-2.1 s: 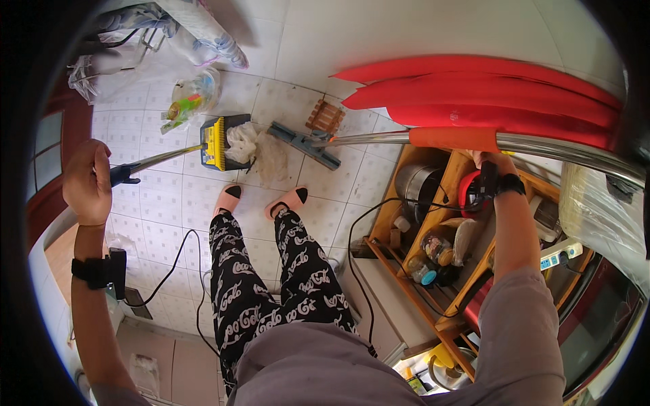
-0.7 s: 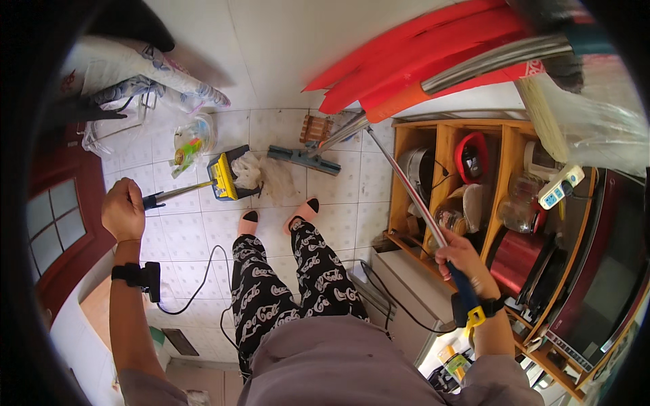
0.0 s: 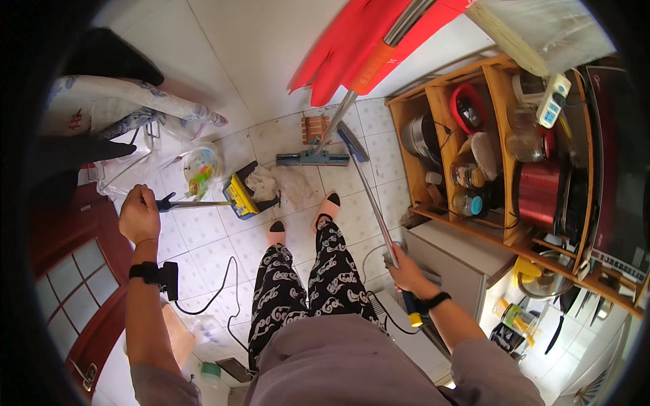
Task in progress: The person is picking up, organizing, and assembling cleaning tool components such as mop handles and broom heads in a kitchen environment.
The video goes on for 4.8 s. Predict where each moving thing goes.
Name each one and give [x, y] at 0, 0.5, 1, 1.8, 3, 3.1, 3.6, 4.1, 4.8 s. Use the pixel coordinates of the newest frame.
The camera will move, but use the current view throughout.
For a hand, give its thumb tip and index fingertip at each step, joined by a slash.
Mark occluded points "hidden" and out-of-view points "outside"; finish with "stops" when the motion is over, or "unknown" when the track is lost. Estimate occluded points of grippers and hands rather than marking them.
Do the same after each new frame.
broom with steel handle and blue-yellow grip: [378, 215] [407, 246] [390, 288] [439, 323] [396, 239] [397, 246] [398, 218] [407, 214] [388, 213]
long-handled yellow and blue dustpan: [239, 198] [237, 228] [243, 248] [313, 252] [317, 207] [324, 214] [312, 202] [284, 188] [302, 202]
left hand: [146, 183]/[146, 193] [158, 207]/[158, 217] [161, 228]/[161, 234] [215, 240]/[207, 243] [189, 196]/[189, 209] [196, 191]/[196, 201] [252, 188]/[248, 194] [233, 159]/[230, 154] [274, 164]/[267, 159]
right hand: [395, 266]/[398, 241] [397, 293]/[405, 274] [389, 347]/[397, 326] [423, 366]/[423, 348] [359, 274]/[354, 275] [354, 267]/[351, 268] [367, 237]/[362, 240] [381, 219]/[377, 220] [345, 234]/[339, 236]

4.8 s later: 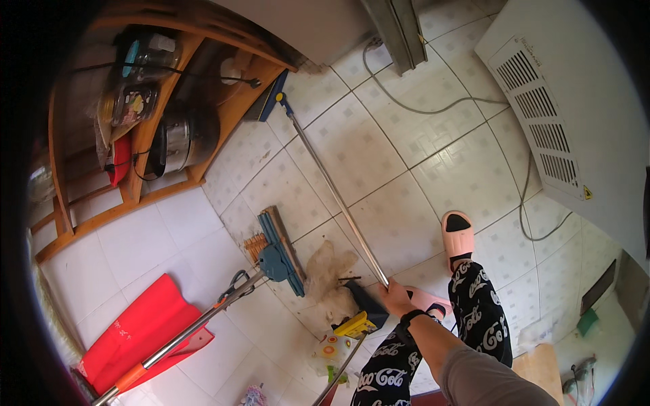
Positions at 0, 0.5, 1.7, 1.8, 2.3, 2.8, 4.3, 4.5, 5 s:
broom with steel handle and blue-yellow grip: [334, 193] [351, 223] [371, 283] [349, 265] [406, 280] [403, 338] [346, 366] [321, 366] [260, 365]
long-handled yellow and blue dustpan: [354, 325] [336, 354] outside outside outside outside [346, 334] stops
right hand: [381, 282]/[389, 285] [380, 384]/[394, 378] outside outside outside unknown

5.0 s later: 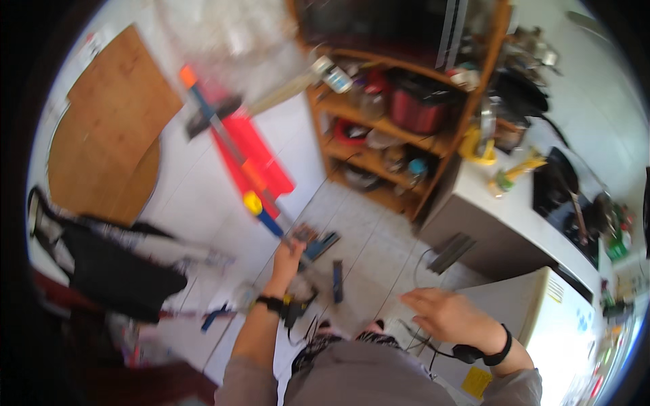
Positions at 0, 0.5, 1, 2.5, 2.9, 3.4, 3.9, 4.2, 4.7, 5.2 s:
broom with steel handle and blue-yellow grip: [296, 251] [247, 250] [217, 221] [273, 192] stops
sponge mop with orange and teal handle: [254, 177] [254, 177] [254, 177] [272, 174] [298, 161] [392, 153] [436, 173] [454, 170] [443, 167] [432, 180]
left hand: [300, 241]/[298, 242] [234, 230]/[230, 234] [205, 199]/[196, 202] [260, 126]/[253, 135] [298, 103]/[289, 117] [407, 80]/[399, 94] [481, 120]/[475, 126] [499, 123]/[495, 127] [481, 90]/[474, 95] [458, 103]/[448, 113]
right hand: [422, 318]/[408, 296] [419, 321]/[412, 301] [378, 297]/[377, 277] [359, 276]/[366, 262] [373, 262]/[377, 250] [405, 172]/[385, 182] [450, 175]/[443, 174] [468, 168]/[458, 165] [448, 167]/[444, 164] [433, 173]/[430, 175]

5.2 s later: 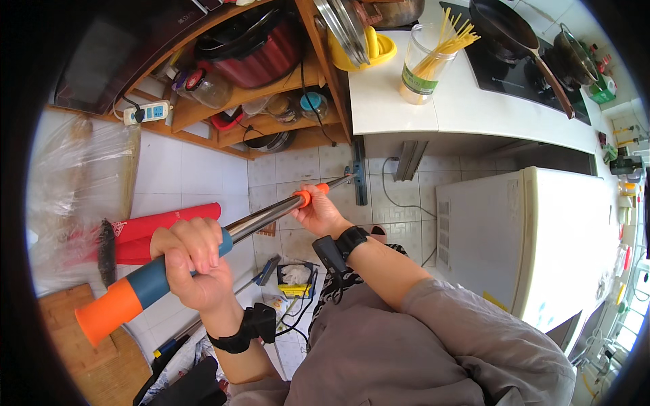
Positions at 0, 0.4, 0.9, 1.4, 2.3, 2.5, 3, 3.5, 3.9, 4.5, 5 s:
sponge mop with orange and teal handle: [305, 197] [306, 196] [316, 172] [313, 122] [341, 73] [340, 90] [316, 141] [280, 205] [224, 257] [193, 263] [208, 290]
left hand: [169, 249]/[185, 261] [180, 251]/[197, 261] [193, 135]/[197, 162] [218, 3]/[207, 22] outside outside [250, 29]/[242, 59] [133, 237]/[141, 252] [105, 304]/[114, 313] [99, 283]/[102, 281] [151, 333]/[148, 332]
right hand: [303, 181]/[301, 185] [308, 181]/[305, 184] [316, 153]/[312, 159] [312, 95]/[307, 100] [348, 54]/[340, 56] [351, 69]/[342, 72] [332, 127]/[323, 132] [275, 205]/[272, 209] [233, 253]/[227, 265] [419, 249]/[410, 245] [395, 258]/[387, 258]

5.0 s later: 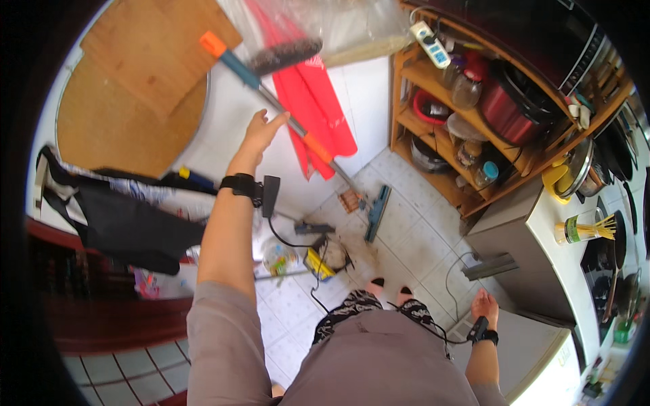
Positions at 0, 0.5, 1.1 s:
left hand: [289, 111]/[265, 110] [314, 387]/[304, 373] outside
right hand: [489, 293]/[484, 289] [451, 297]/[443, 297] outside

